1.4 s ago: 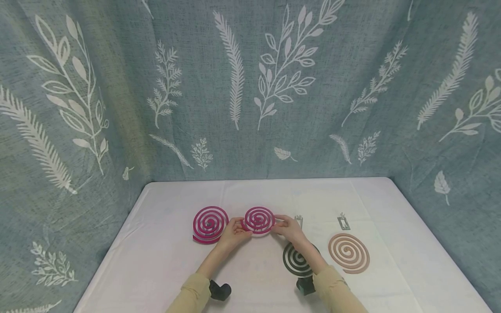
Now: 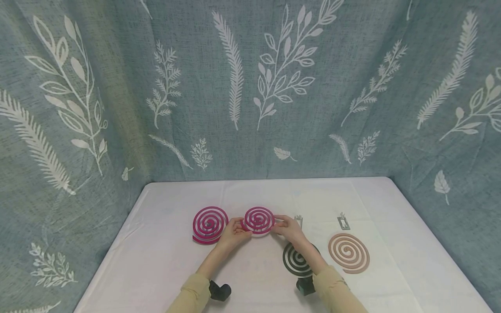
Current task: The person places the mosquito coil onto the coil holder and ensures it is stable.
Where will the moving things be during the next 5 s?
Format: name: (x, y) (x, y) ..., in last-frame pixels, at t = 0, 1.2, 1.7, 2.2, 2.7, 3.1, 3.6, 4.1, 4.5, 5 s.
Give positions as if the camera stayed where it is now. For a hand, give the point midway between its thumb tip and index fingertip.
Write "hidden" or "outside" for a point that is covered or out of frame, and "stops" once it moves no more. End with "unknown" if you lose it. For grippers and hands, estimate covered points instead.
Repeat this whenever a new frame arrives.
left hand: (238, 224) (237, 223) (237, 223) (235, 224) (233, 226) (230, 222) (238, 210) (260, 209) (268, 215) (275, 226)
right hand: (263, 220) (262, 220) (263, 219) (262, 219) (265, 218) (268, 218) (276, 218) (291, 223) (300, 230) (304, 235)

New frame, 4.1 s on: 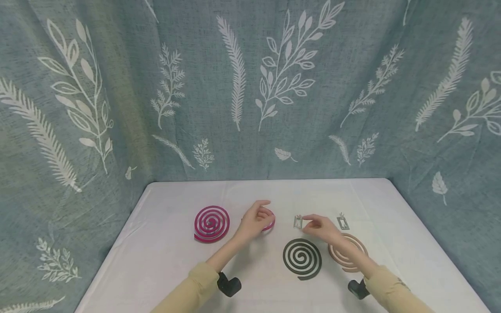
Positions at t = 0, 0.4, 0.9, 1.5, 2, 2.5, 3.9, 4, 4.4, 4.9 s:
dark green mosquito coil: (302, 258) (302, 258) (302, 258) (302, 258) (302, 258) (302, 258) (301, 253) (301, 252) (302, 248) (303, 242)
left hand: (262, 208) (269, 214) (277, 225) (276, 245) (273, 251) (274, 255) (276, 246) (275, 245) (276, 241) (279, 234)
right hand: (292, 222) (301, 229) (305, 234) (306, 240) (307, 243) (306, 246) (303, 241) (303, 240) (305, 237) (305, 230)

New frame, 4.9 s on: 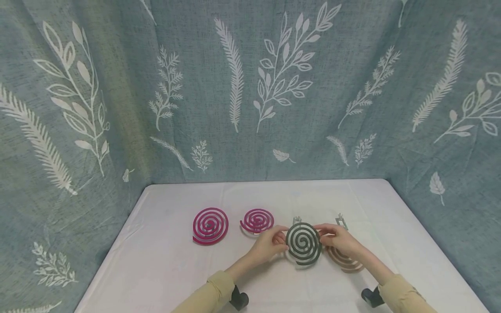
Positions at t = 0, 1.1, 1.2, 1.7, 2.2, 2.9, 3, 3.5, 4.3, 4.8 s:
dark green mosquito coil: (302, 243) (300, 223) (300, 222) (298, 216) (300, 211) (302, 207) (302, 207) (301, 209) (301, 214) (300, 216)
left hand: (277, 235) (276, 225) (275, 224) (275, 218) (275, 215) (278, 210) (278, 211) (278, 211) (277, 217) (277, 219)
right hand: (304, 231) (307, 217) (306, 217) (303, 217) (304, 213) (306, 211) (306, 211) (306, 211) (304, 218) (303, 220)

